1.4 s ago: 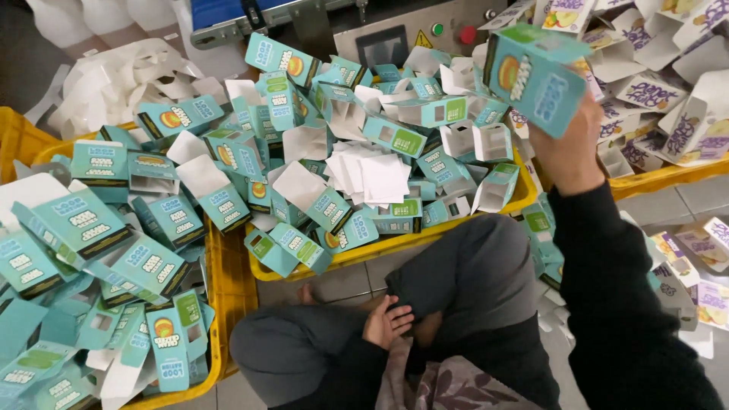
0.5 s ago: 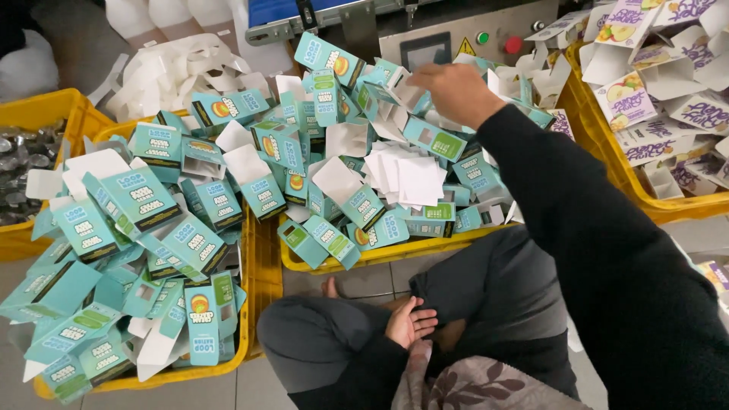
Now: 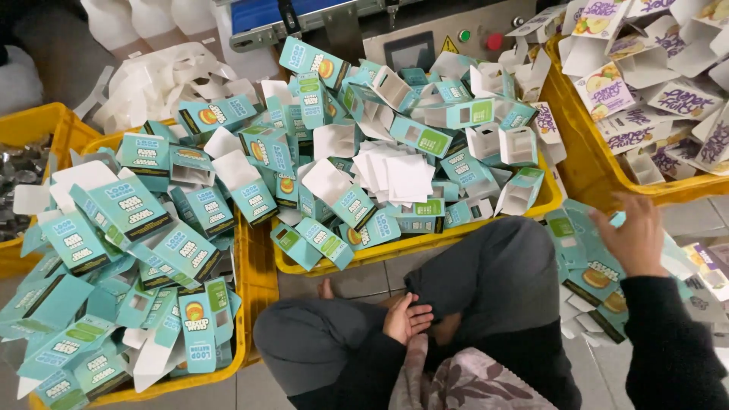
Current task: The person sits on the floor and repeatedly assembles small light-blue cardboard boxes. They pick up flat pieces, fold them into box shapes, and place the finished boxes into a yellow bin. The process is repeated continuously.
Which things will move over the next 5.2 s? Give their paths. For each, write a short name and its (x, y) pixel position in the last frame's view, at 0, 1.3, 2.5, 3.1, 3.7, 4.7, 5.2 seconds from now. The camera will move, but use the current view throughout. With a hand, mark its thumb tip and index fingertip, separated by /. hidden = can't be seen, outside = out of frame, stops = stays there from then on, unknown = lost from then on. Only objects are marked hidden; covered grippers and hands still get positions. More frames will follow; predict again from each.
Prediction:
light-blue cardboard box: (592, 253) (499, 244) (420, 300) (418, 322) (409, 300) (415, 291) (406, 304)
left hand: (406, 294)/(416, 298) (429, 299)/(427, 257) (408, 285)/(390, 245) (404, 299)/(402, 285) (440, 321)/(386, 270) (442, 308)/(374, 268) (425, 314)/(383, 259)
right hand: (592, 213)/(616, 194) (535, 239)/(532, 225) (439, 279)/(415, 240) (432, 288)/(434, 287) (426, 289)/(450, 261) (428, 277)/(413, 265) (402, 289)/(391, 275)

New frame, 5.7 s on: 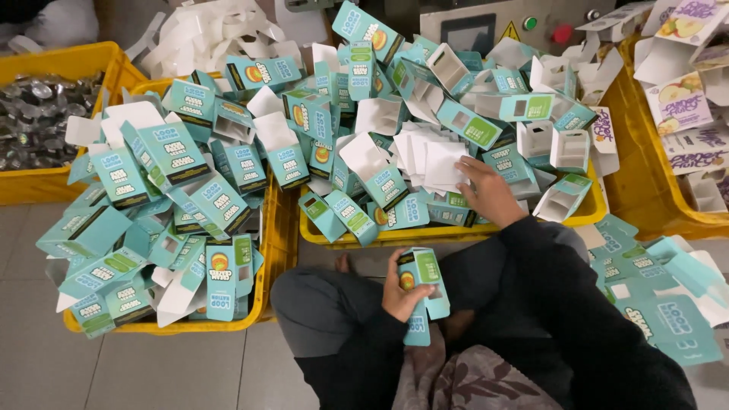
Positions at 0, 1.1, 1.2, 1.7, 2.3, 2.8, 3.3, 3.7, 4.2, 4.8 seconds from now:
light-blue cardboard box: (421, 287) (430, 296) (429, 293) (404, 276) (406, 249) (405, 258) (402, 251) (408, 243) (415, 260) (407, 263)
white card insert: (445, 164) (440, 157) (439, 158) (530, 195) (420, 255) (418, 262) hidden hidden hidden hidden
left hand: (437, 290)/(408, 250) (430, 292)/(423, 263) (426, 289)/(420, 263) (384, 250)/(420, 247) (377, 226)/(411, 224) (383, 234)/(411, 240) (380, 236)/(409, 240) (379, 243)/(409, 233) (395, 235)/(414, 247) (386, 239)/(397, 244)
right hand: (459, 184)/(455, 165) (447, 184)/(449, 134) (446, 180)/(451, 136) (539, 208)/(547, 187) (451, 282)/(418, 266) (423, 269)/(416, 273) (432, 260)/(431, 281) (429, 270)/(422, 260) (432, 270)/(425, 273) (434, 261)/(433, 267)

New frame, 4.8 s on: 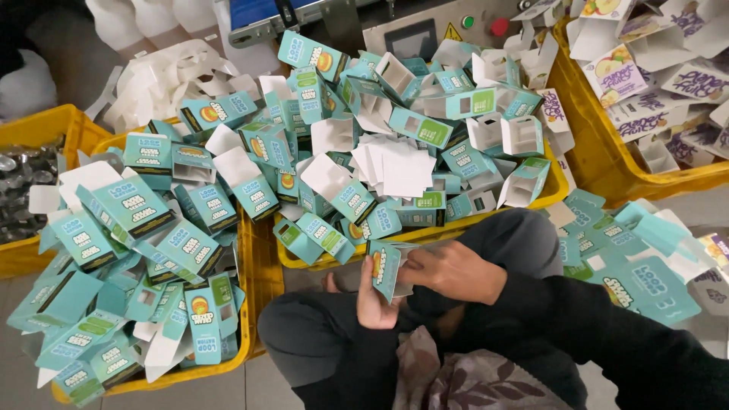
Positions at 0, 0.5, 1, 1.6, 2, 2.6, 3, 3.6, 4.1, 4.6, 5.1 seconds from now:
light-blue cardboard box: (390, 270) (397, 275) (397, 266) (392, 266) (392, 264) (386, 265) (391, 276) (493, 164) (425, 132) (372, 85) (318, 98)
left hand: (364, 250)/(378, 253) (371, 261)/(369, 247) (369, 250)/(387, 250) (366, 247)/(389, 259) (367, 246)/(391, 258) (355, 246)/(379, 257) (368, 258)/(385, 267) (391, 287)/(412, 279) (401, 282)/(419, 281) (404, 279)/(418, 278) (408, 279)/(420, 276)
right hand: (406, 266)/(407, 272) (417, 272)/(434, 285) (409, 260)/(399, 261) (394, 257)/(405, 268) (393, 260)/(406, 268) (394, 267)/(385, 264) (395, 293)/(389, 289) (481, 201)/(494, 188) (435, 162)/(410, 146) (371, 116)/(339, 97) (329, 112)/(308, 88)

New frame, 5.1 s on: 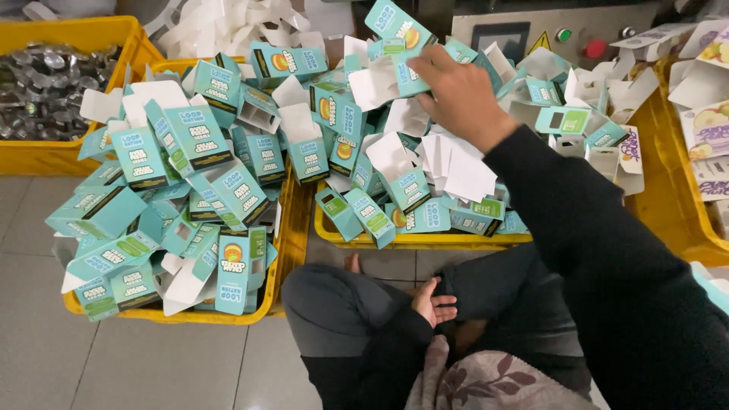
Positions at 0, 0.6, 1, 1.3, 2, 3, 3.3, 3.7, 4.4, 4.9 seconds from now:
light-blue cardboard box: (725, 295) (725, 295) outside outside (527, 292) (517, 299) (530, 320) (512, 290) (524, 288) (518, 290)
left hand: (430, 279)/(440, 279) (426, 281)/(434, 279) (423, 281)/(430, 277) (426, 279)/(431, 276) (478, 326)/(475, 246) (457, 275)/(439, 252) (457, 285)/(449, 268) (487, 308)/(420, 242) (478, 311)/(437, 242) (471, 315)/(438, 248)
right hand: (426, 91)/(415, 61) (619, 304)/(666, 287) (647, 328)/(668, 310) outside (485, 284)/(480, 281) (471, 278)/(457, 246) (470, 286)/(475, 266) (462, 265)/(464, 244) (473, 258)/(466, 250) (459, 283)/(459, 263)

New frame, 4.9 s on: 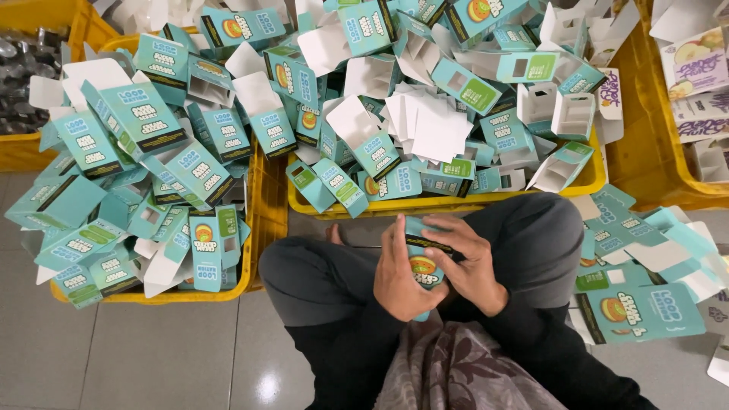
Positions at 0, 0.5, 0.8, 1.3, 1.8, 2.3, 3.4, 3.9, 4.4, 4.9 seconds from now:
light-blue cardboard box: (424, 260) (412, 269) (413, 273) (399, 250) (383, 218) (382, 215) (389, 216) (377, 213) (406, 215) (419, 237)
white card insert: (440, 136) (440, 136) (437, 133) (457, 128) (432, 220) (388, 227) hidden hidden hidden hidden
left hand: (441, 279)/(402, 214) (406, 250)/(408, 243) (405, 252)/(422, 258) (371, 221)/(415, 229) (355, 195)/(391, 196) (347, 210)/(381, 199) (359, 207)/(389, 202) (349, 210)/(384, 200) (373, 227)/(390, 222) (435, 263)/(406, 229)
right hand: (423, 248)/(421, 227) (446, 160)/(450, 126) (432, 163)/(440, 110) (446, 146)/(461, 112) (439, 227)/(431, 206) (392, 239)/(377, 235) (398, 269)/(385, 237) (406, 261)/(379, 227) (420, 248)/(404, 229) (428, 262)/(429, 230)

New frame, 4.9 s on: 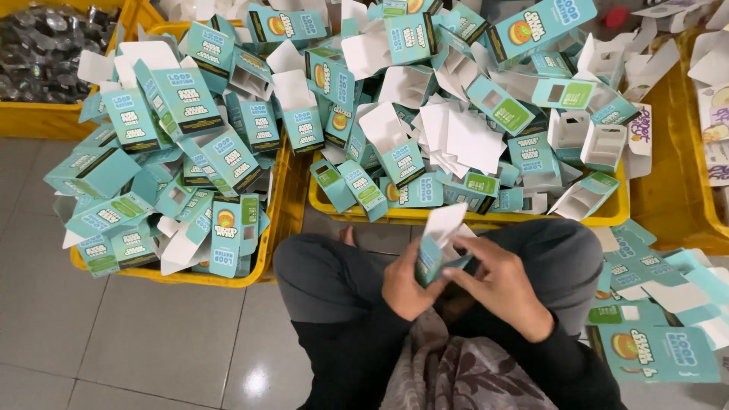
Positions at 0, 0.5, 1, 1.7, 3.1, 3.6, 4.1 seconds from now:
light-blue cardboard box: (440, 247) (296, 138) (317, 122) (319, 131) stops
light-blue cardboard box: (649, 348) (649, 348) (649, 348) (649, 348) hidden hidden outside
left hand: (452, 275)/(426, 238) (323, 156)/(278, 145) (333, 127)/(293, 121) (346, 213)/(326, 193) (442, 294)/(435, 282) (438, 287)/(433, 275) (430, 260)/(430, 237)
right hand: (447, 272)/(451, 240) (516, 234)/(511, 227) (506, 233)/(506, 228) (633, 281)/(667, 271) unknown

